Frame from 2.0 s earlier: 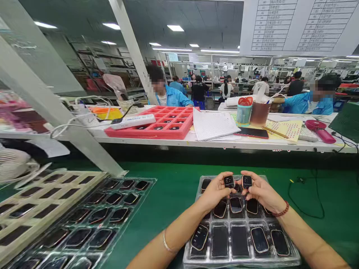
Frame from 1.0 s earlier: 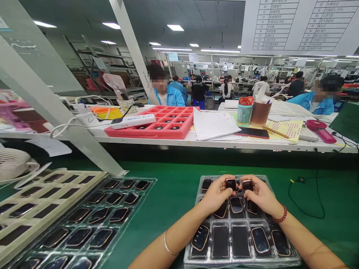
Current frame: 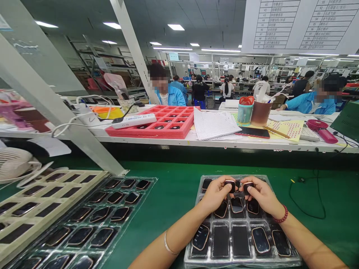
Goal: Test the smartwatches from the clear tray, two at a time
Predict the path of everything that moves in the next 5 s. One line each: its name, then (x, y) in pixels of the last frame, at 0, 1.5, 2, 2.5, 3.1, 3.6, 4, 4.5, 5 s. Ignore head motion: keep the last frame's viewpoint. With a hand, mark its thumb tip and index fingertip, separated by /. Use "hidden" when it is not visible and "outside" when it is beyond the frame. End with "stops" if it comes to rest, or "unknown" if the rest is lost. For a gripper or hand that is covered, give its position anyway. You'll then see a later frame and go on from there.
gold-rimmed smartwatch: (230, 186) hidden (226, 181) (228, 186) (207, 235) (223, 201) (230, 189) (227, 188) (233, 188)
gold-rimmed smartwatch: (248, 188) (248, 186) (250, 189) (252, 194) (291, 226) (260, 199) (247, 187) (247, 188) (243, 189)
right hand: (246, 189)/(241, 183) (250, 182)/(242, 177) outside (255, 196)/(245, 185) (295, 242)/(265, 198) unknown

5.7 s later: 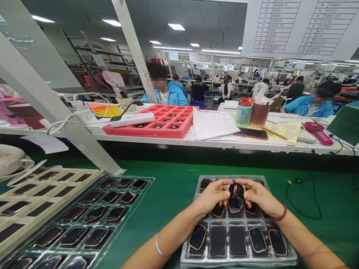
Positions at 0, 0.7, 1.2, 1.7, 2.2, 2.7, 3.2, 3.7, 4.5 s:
gold-rimmed smartwatch: (231, 190) (226, 189) (215, 226) (216, 233) (217, 240) stops
gold-rimmed smartwatch: (240, 191) (242, 189) (240, 223) (238, 231) (237, 239) stops
gold-rimmed smartwatch: (257, 239) (257, 239) (258, 240) (259, 240) (234, 188) (234, 186) (233, 188) stops
gold-rimmed smartwatch: (278, 242) (278, 242) (278, 242) (278, 242) (259, 192) (248, 189) (249, 189) stops
left hand: (233, 193)/(233, 184) (230, 194)/(232, 184) (223, 223)/(225, 226) (262, 247)/(255, 228) (240, 194)/(242, 186) (235, 185)/(236, 178) (234, 195)/(238, 184) (238, 190)/(238, 183) (237, 191)/(237, 185)
right hand: (243, 194)/(236, 182) (242, 192)/(236, 180) (239, 219)/(238, 221) (281, 237)/(281, 239) (256, 189)/(252, 184) (252, 188)/(244, 181) (248, 193)/(243, 183) (249, 189)/(244, 185) (248, 192)/(244, 186)

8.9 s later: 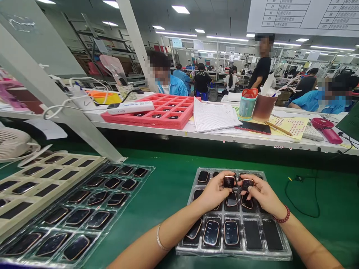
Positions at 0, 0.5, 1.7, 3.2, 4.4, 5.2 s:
left hand: (231, 191)/(235, 176) (232, 191)/(235, 176) (232, 190)/(235, 176) (235, 188)/(235, 177) (234, 190)/(234, 177) (234, 183)/(236, 180)

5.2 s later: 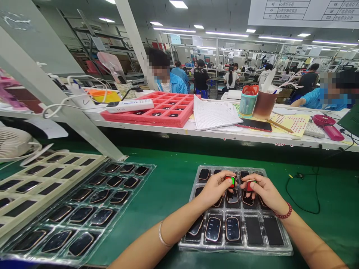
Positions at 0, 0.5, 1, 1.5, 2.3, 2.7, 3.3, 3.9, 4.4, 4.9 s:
gold-rimmed smartwatch: (230, 182) (230, 181) (230, 180) (232, 183) (232, 182) (231, 181) (229, 180) (229, 173) (232, 179) (231, 183)
gold-rimmed smartwatch: (251, 185) (250, 182) (249, 182) (252, 184) (251, 182) (250, 181) (247, 181) (250, 175) (249, 181) (251, 184)
left hand: (235, 180)/(237, 177) (233, 189)/(236, 175) (234, 188)/(236, 174) (236, 182)/(238, 176) (233, 189)/(238, 174) (232, 189)/(237, 175) (233, 187)/(235, 174) (227, 170)/(236, 175) (237, 192)/(237, 172) (233, 188)/(237, 177)
right hand: (248, 183)/(243, 181) (247, 187)/(243, 176) (247, 187)/(243, 174) (249, 185)/(245, 181) (247, 188)/(245, 176) (249, 185)/(244, 174) (247, 188)/(242, 175) (256, 174)/(244, 174) (250, 190)/(245, 173) (246, 190)/(243, 178)

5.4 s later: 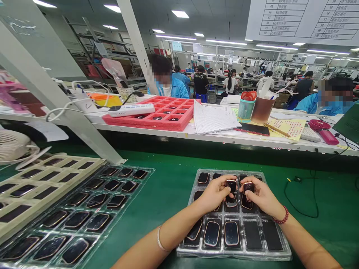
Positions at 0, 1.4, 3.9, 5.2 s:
gold-rimmed smartwatch: (231, 187) (229, 185) (226, 179) (225, 192)
gold-rimmed smartwatch: (248, 188) (247, 192) (255, 215) (278, 198)
left hand: (232, 191)/(237, 179) (232, 190)/(235, 181) (232, 185)/(232, 175) (222, 220)/(231, 180)
right hand: (244, 193)/(241, 184) (245, 194)/(239, 187) (262, 206)/(244, 200) (276, 217)/(260, 186)

